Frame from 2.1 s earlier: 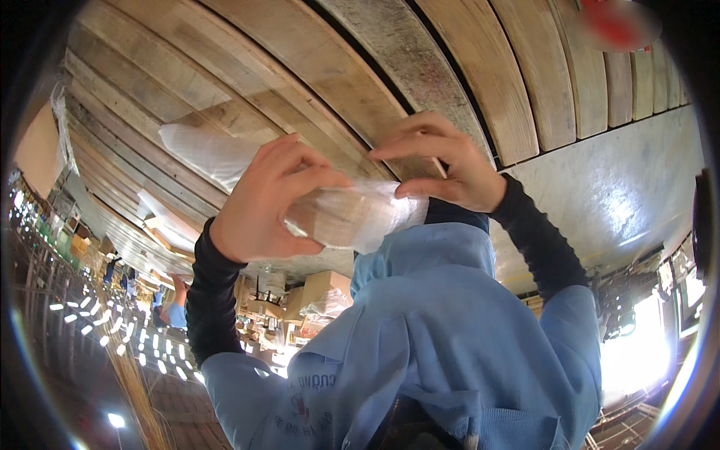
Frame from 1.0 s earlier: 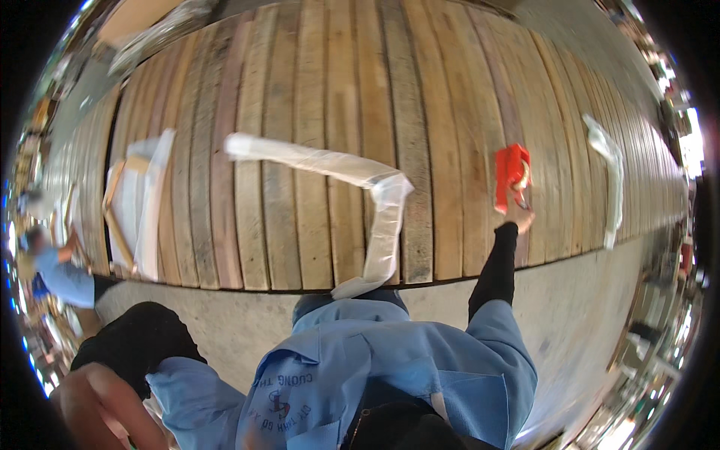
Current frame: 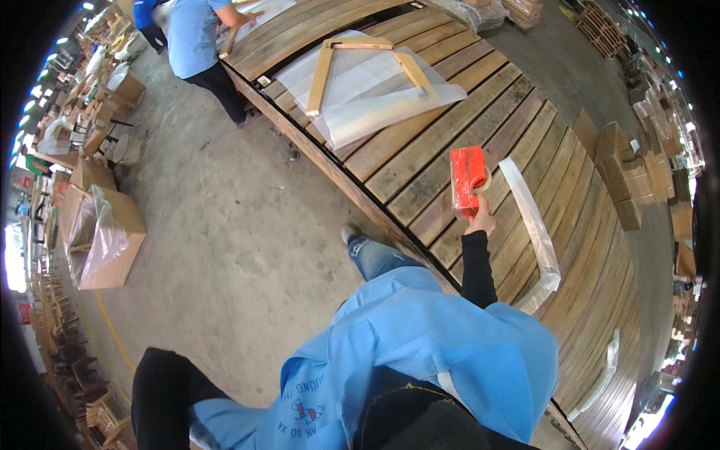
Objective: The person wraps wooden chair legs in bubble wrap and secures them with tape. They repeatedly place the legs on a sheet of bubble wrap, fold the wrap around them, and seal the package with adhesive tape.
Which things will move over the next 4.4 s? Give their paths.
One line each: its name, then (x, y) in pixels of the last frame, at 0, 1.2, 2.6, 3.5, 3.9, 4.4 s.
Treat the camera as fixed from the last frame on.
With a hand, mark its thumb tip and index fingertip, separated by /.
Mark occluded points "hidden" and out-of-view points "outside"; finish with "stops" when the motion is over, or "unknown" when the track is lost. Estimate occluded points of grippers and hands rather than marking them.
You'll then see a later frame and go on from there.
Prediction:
red tape dispenser: (469, 180) (449, 150) stops
L-shaped wooden chair leg: (328, 46) (331, 56) (385, 65) (390, 96) (377, 88) (364, 44)
translucent bubble wrap sheet: (332, 81) (332, 81) (332, 81) (326, 100) (328, 88) (328, 88)
translucent bubble wrap sheet: (394, 103) (394, 117) (406, 77) stops
right hand: (482, 195)/(480, 203) (394, 123)/(412, 137) (424, 76)/(424, 50) (390, 88)/(407, 100) (376, 85)/(392, 94) (367, 32)/(366, 35)

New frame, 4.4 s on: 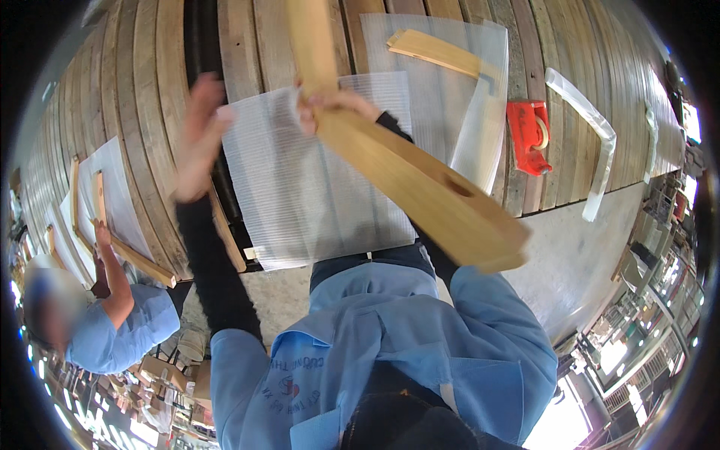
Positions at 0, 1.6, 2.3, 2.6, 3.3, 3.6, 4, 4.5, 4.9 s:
L-shaped wooden chair leg: (338, 118) (301, 227) (355, 147) (409, 114) (433, 89) (440, 83) stops
L-shaped wooden chair leg: (456, 58) (464, 43) hidden (668, 256) (640, 204) (506, 119) (367, 242) (421, 171) (398, 154)
left hand: (227, 112)/(205, 81) (248, 172)/(250, 140) (397, 70)/(404, 58) (453, 42)/(459, 42) (471, 69)/(476, 27) (458, 198)/(409, 107) (409, 108)/(331, 61) (291, 202)/(258, 199) (306, 216)/(266, 213)
right hand: (315, 97)/(298, 90) (468, 69)/(475, 39) unknown

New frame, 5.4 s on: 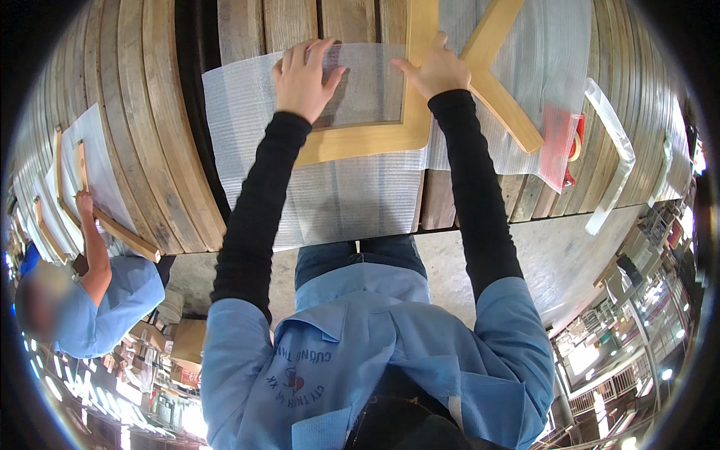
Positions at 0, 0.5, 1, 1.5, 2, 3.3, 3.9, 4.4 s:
L-shaped wooden chair leg: (415, 130) (423, 125) (427, 116) (422, 128) (418, 125) (425, 100) (431, 97) (422, 98)
translucent bubble wrap sheet: (326, 169) (323, 165) (326, 174) (328, 175) (324, 158) (320, 164) (336, 165) (343, 150)
left hand: (336, 67)/(329, 46) (350, 61)/(344, 53) (338, 153)/(345, 140) (308, 127)/(312, 114) (339, 208)/(308, 162) (277, 126)/(276, 125) (317, 148)/(309, 127) (356, 58)/(344, 46)
right hand: (396, 62)/(441, 51) (417, 49)/(446, 35) (438, 128)/(433, 118) (402, 151)/(412, 123) (394, 142)/(418, 87) (431, 122)/(421, 109) (420, 115)/(414, 99) (416, 23)/(448, 14)

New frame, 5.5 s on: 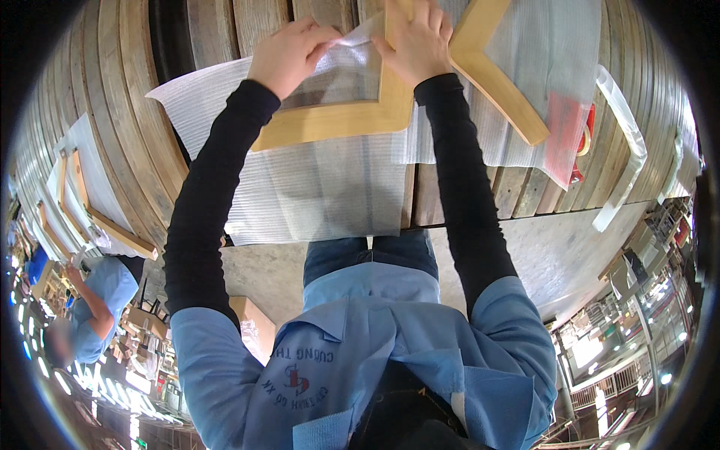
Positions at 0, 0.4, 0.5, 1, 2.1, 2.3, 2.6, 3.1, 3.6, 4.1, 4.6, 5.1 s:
L-shaped wooden chair leg: (467, 51) (467, 51) (467, 51) (467, 51) (467, 51) (467, 51) (467, 51) (467, 51) (467, 51) (469, 55) (505, 40) (615, 55)
L-shaped wooden chair leg: (393, 112) (394, 110) (391, 113) (396, 112) (392, 91) (396, 91) (398, 91) (393, 79) (393, 76) (393, 79) (398, 110) (409, 112)
translucent bubble wrap sheet: (309, 152) (309, 162) (307, 163) (309, 162) (310, 153) (315, 156) (317, 156) (316, 156) (305, 157) (326, 152) (349, 180) (360, 182)
left hand: (329, 46)/(334, 38) (290, 90)/(305, 75) (273, 100)/(291, 83) (285, 154)/(283, 128) (288, 128)/(289, 119) (297, 142)/(299, 139) (298, 140)/(302, 123) (309, 148)/(299, 122) (300, 102)/(301, 66) (304, 113)/(308, 78) (324, 166)/(323, 130) (329, 173)/(331, 136)
right hand: (377, 33)/(402, 0) (393, 96)/(388, 87) (395, 113)/(385, 104) (391, 132)/(380, 125) (391, 109)/(398, 115) (397, 110)/(401, 117) (399, 112)/(400, 114) (333, 103)/(315, 90) (337, 102)/(318, 78) (475, 86)/(502, 67) (511, 93)/(535, 65) (603, 80)/(618, 64)

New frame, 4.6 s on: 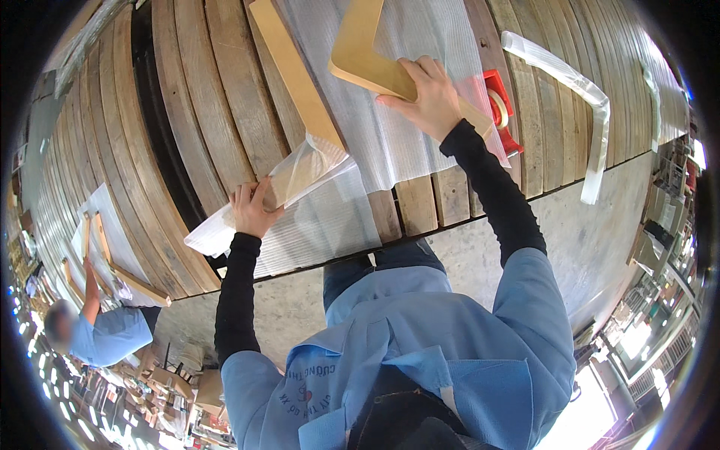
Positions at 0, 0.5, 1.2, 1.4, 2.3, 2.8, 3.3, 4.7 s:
L-shaped wooden chair leg: (354, 60) (480, 9) (487, 67) stops
L-shaped wooden chair leg: (326, 148) (331, 147) (377, 165) (375, 157) (366, 147) (358, 152) (365, 154) (351, 161)
translucent bubble wrap sheet: (298, 214) (303, 212) (317, 219) (321, 219) (326, 237) (312, 231) (302, 231) (288, 226)
left hand: (278, 207)/(268, 178) (279, 210)/(270, 179) (322, 223)/(315, 192) (317, 217)/(306, 183) (308, 204)/(298, 174) (310, 201)/(304, 171) (306, 205)/(302, 175) (292, 194)/(291, 167)
right hand: (386, 98)/(400, 64) (492, 41)/(504, 18) (496, 63)/(506, 53) (406, 178)/(411, 169) (407, 246)/(399, 249) (309, 120)/(329, 117) (305, 119)/(315, 117) (350, 139)/(337, 139)

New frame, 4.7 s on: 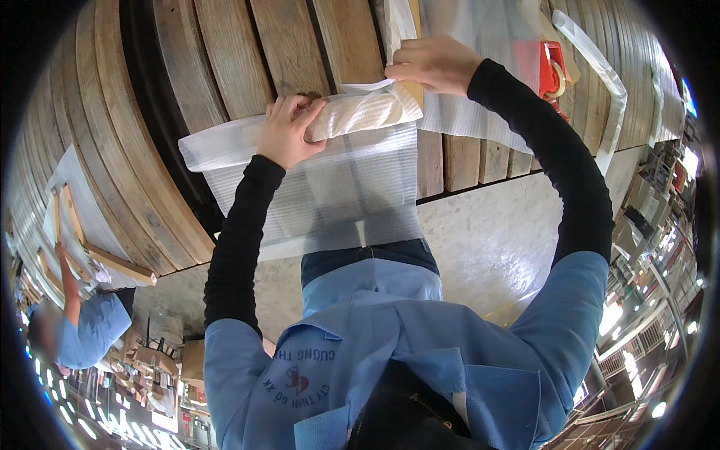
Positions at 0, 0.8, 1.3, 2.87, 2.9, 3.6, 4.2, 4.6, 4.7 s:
L-shaped wooden chair leg: (556, 39) (556, 39) (556, 39) (556, 39) (556, 39) (519, 2) hidden (463, 108) (426, 111)
L-shaped wooden chair leg: (403, 101) (398, 102) (396, 104) (399, 118) (399, 120) (392, 117) (392, 110) hidden hidden
translucent bubble wrap sheet: (321, 174) (333, 176) (309, 168) (301, 187) (301, 189) (288, 177) (287, 183) stops
translucent bubble wrap sheet: (467, 67) (465, 65) (475, 37) (464, 69) (465, 70) (491, 57) stops
left hand: (320, 137)/(325, 101) (372, 134)/(369, 78) (382, 133)/(388, 124) (407, 148)/(414, 142) (406, 148)/(414, 142) (401, 149)/(406, 139) (402, 169)/(411, 133) (400, 179)/(402, 151) (399, 181)/(396, 157)
right hand: (409, 75)/(396, 71) (427, 117)/(412, 115) outside (420, 61)/(430, 60) (419, 61)/(431, 58) (518, 22)/(529, 4) unknown

